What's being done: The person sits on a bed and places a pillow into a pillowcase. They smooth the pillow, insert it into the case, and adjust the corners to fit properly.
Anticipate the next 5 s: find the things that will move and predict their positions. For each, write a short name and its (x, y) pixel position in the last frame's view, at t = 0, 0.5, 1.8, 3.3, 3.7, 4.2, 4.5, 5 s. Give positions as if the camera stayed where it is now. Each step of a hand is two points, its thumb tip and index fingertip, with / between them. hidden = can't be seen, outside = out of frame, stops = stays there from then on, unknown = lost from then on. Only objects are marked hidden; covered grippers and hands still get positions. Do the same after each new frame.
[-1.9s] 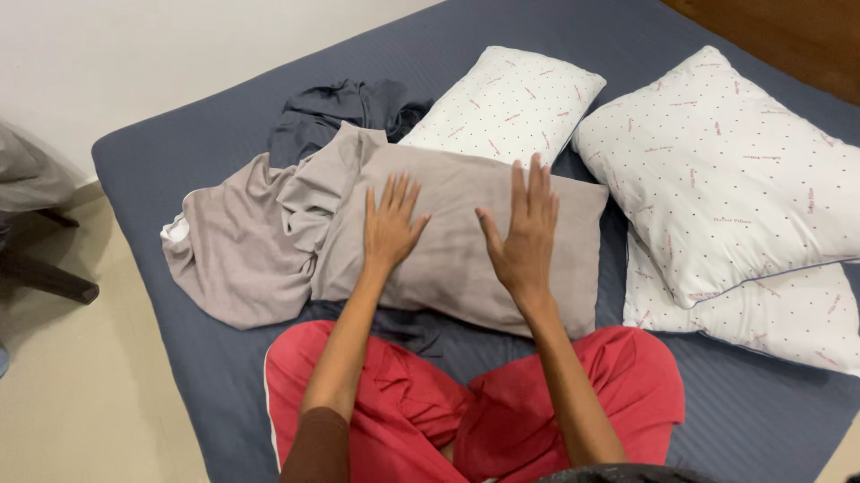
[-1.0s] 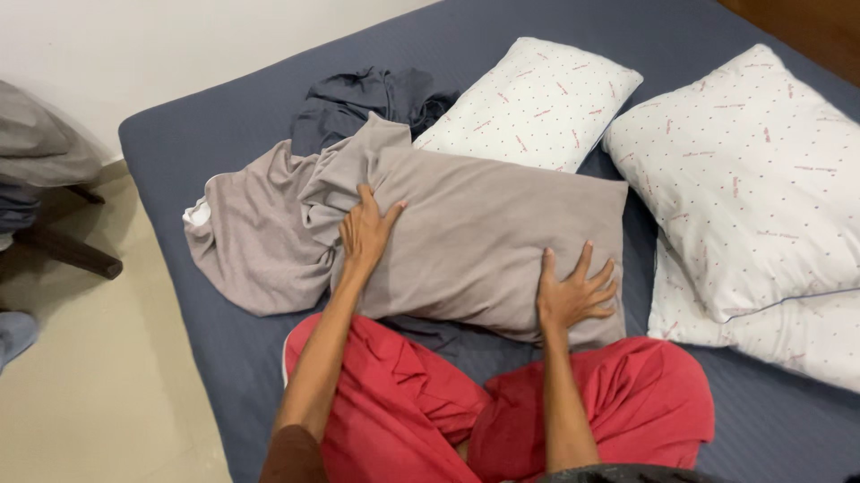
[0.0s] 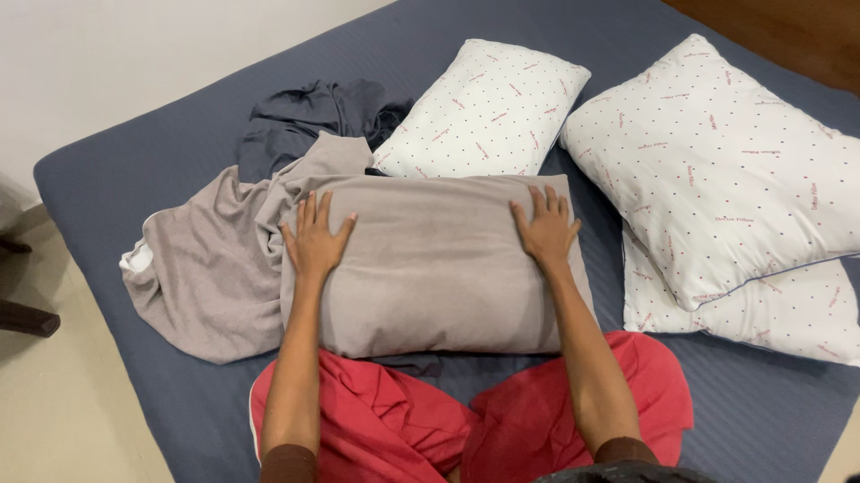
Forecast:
pillow in taupe pillowcase: (433, 264) (446, 254) (441, 236) (423, 240) (419, 244) (420, 241) (414, 231) (420, 244)
left hand: (354, 217)/(327, 191) (432, 267)/(404, 217) (199, 182)/(253, 201) (344, 252)/(326, 231) (419, 284)/(409, 249) (382, 236)/(364, 206) (392, 191)/(371, 167) (345, 179)/(299, 174)
right hand: (512, 205)/(533, 186) (462, 278)/(475, 222) (649, 142)/(628, 182) (545, 231)/(571, 216) (441, 285)/(448, 247) (449, 247)/(469, 208) (416, 203)/(424, 170) (514, 177)/(533, 174)

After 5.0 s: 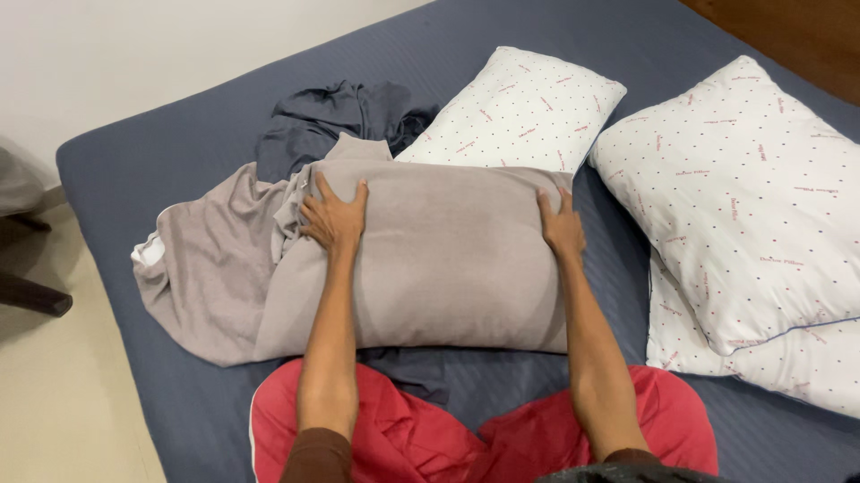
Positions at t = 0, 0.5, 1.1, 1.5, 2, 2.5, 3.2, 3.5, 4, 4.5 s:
pillow in taupe pillowcase: (437, 256) (471, 282) (473, 271) (457, 273) (457, 271) (464, 275) (466, 261) (462, 263) (456, 274) (499, 292)
left hand: (365, 184)/(318, 175) (249, 240)/(304, 228) (387, 228)/(388, 210) (404, 229)/(384, 200) (360, 219)/(337, 196) (457, 296)/(425, 238) (389, 254)/(391, 232) (426, 220)/(411, 193) (402, 208)/(370, 195) (378, 273)/(378, 206)
right hand: (542, 194)/(562, 190) (707, 288)/(664, 241) (517, 241)/(518, 229) (446, 228)/(456, 197) (542, 220)/(570, 199) (462, 295)/(471, 245) (495, 281)/(503, 234) (450, 226)/(458, 194) (525, 202)/(549, 202) (635, 264)/(650, 226)

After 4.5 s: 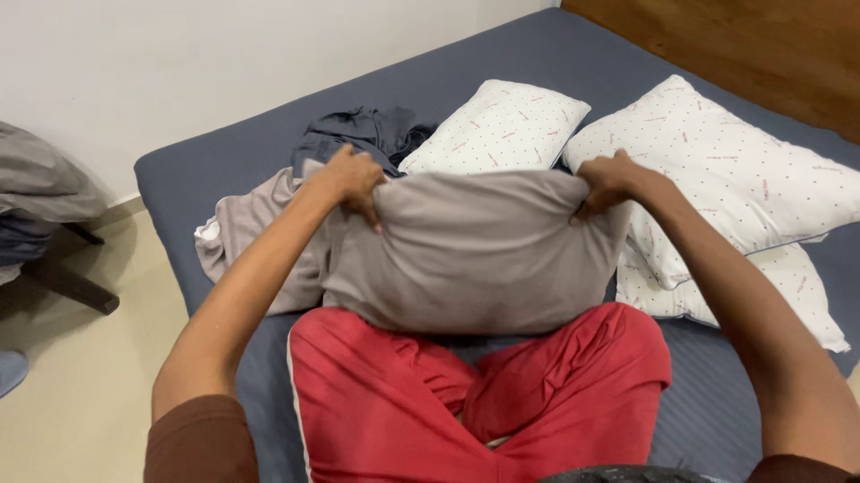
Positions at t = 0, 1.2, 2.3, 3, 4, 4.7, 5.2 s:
pillow in taupe pillowcase: (473, 251) (444, 252) (438, 250) (436, 251) (434, 267) (451, 258) (441, 256)
left hand: (376, 233)/(376, 187) (415, 218)/(403, 193) (424, 298)/(417, 240) (316, 300)/(301, 270) (346, 226)/(331, 219) (413, 235)/(391, 203) (386, 254)/(371, 227)
right hand: (577, 224)/(587, 197) (440, 213)/(452, 191) (430, 293)/(434, 238) (521, 284)/(525, 242) (486, 213)/(509, 207) (479, 216)/(502, 185) (377, 220)/(370, 193)

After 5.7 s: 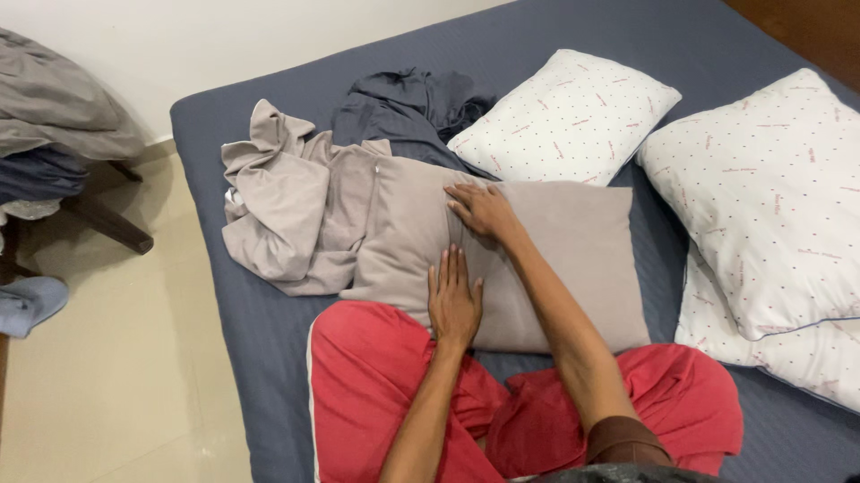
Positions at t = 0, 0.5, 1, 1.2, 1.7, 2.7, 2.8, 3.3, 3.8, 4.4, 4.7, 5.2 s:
pillow in taupe pillowcase: (500, 262) (507, 277) (495, 271) (494, 273) (499, 274) (523, 280) (516, 278) (507, 276) (501, 277) (491, 270) (490, 272) (521, 283)
left hand: (482, 275)/(459, 244) (499, 278)/(476, 248) (567, 303)/(553, 265) (599, 295)/(582, 253) (588, 298)/(588, 268) (426, 250)/(400, 224) (412, 240)/(385, 214) (483, 251)/(457, 220) (568, 282)/(550, 244) (541, 272)/(531, 235) (491, 243)/(484, 209) (431, 236)/(413, 205)
right hand: (450, 205)/(448, 187) (510, 251)/(531, 222) (586, 167)/(592, 148) (567, 246)/(581, 216) (596, 243)/(612, 216) (432, 194)/(443, 162) (418, 243)/(420, 211) (491, 239)/(504, 210) (563, 247)/(568, 230) (570, 263)/(600, 251) (485, 296)/(511, 264) (443, 274)/(445, 254)

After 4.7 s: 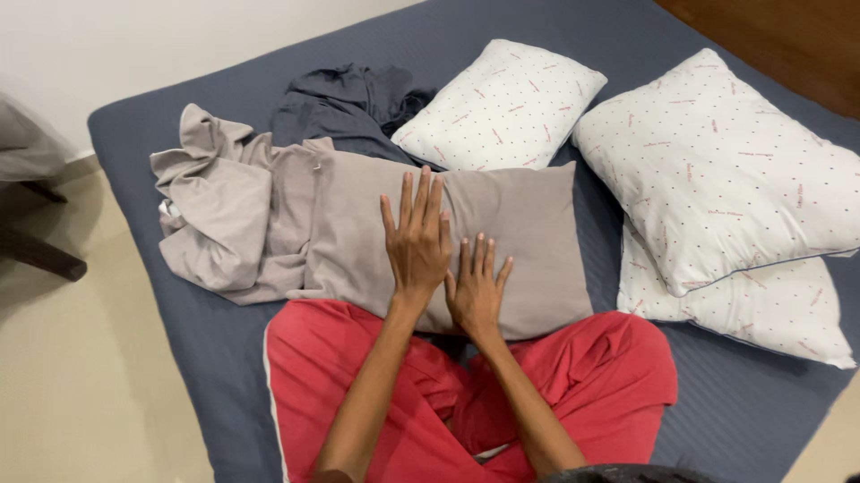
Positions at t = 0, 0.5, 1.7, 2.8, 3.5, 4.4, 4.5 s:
pillow in taupe pillowcase: (446, 246) (476, 253) (468, 248) (457, 249) (473, 286) (482, 279) (479, 279)
left hand: (443, 216)/(433, 183) (384, 215)/(363, 186) (406, 218)/(382, 197) (431, 183)/(408, 168) (417, 226)/(381, 237) (416, 263)/(395, 282) (444, 245)/(443, 236)
right hand: (444, 269)/(466, 236) (401, 253)/(402, 233) (551, 225)/(572, 210) (481, 196)/(487, 179) (558, 228)/(566, 253) (597, 264)/(611, 286) (538, 246)/(540, 244)

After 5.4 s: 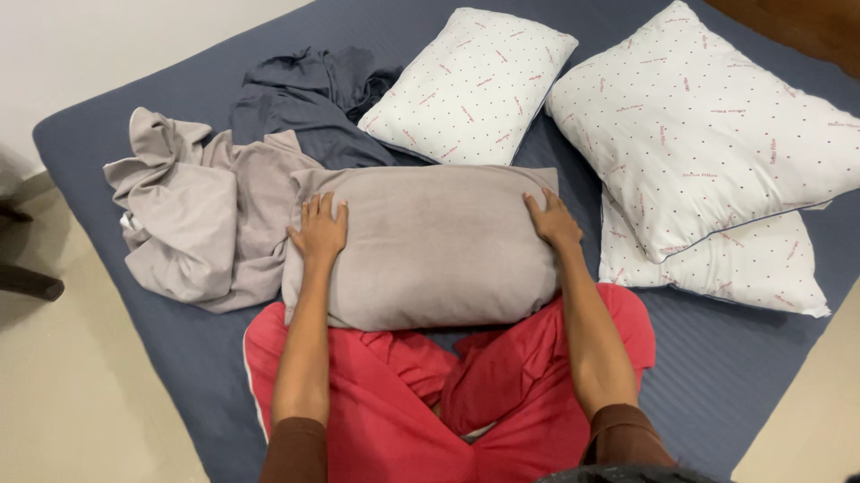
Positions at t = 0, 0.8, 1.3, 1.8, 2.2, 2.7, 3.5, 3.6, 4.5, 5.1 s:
pillow in taupe pillowcase: (430, 248) (457, 253) (457, 247) (424, 245) (434, 248) (460, 247) (442, 250) (439, 251) (454, 255) (447, 243)
left hand: (346, 204)/(331, 191) (375, 233)/(342, 201) (449, 252)/(428, 217) (518, 266)/(504, 224) (468, 256)/(449, 220) (378, 234)/(353, 209) (459, 245)/(435, 220) (483, 242)/(460, 211) (448, 214)/(432, 178) (395, 209)/(379, 187)
right hand: (526, 196)/(546, 188) (387, 230)/(380, 210) (445, 190)/(443, 163) (540, 154)/(553, 127) (487, 169)/(503, 142) (379, 213)/(383, 178) (491, 194)/(510, 167) (493, 207)/(512, 186) (463, 221)/(489, 197) (419, 212)/(430, 184)

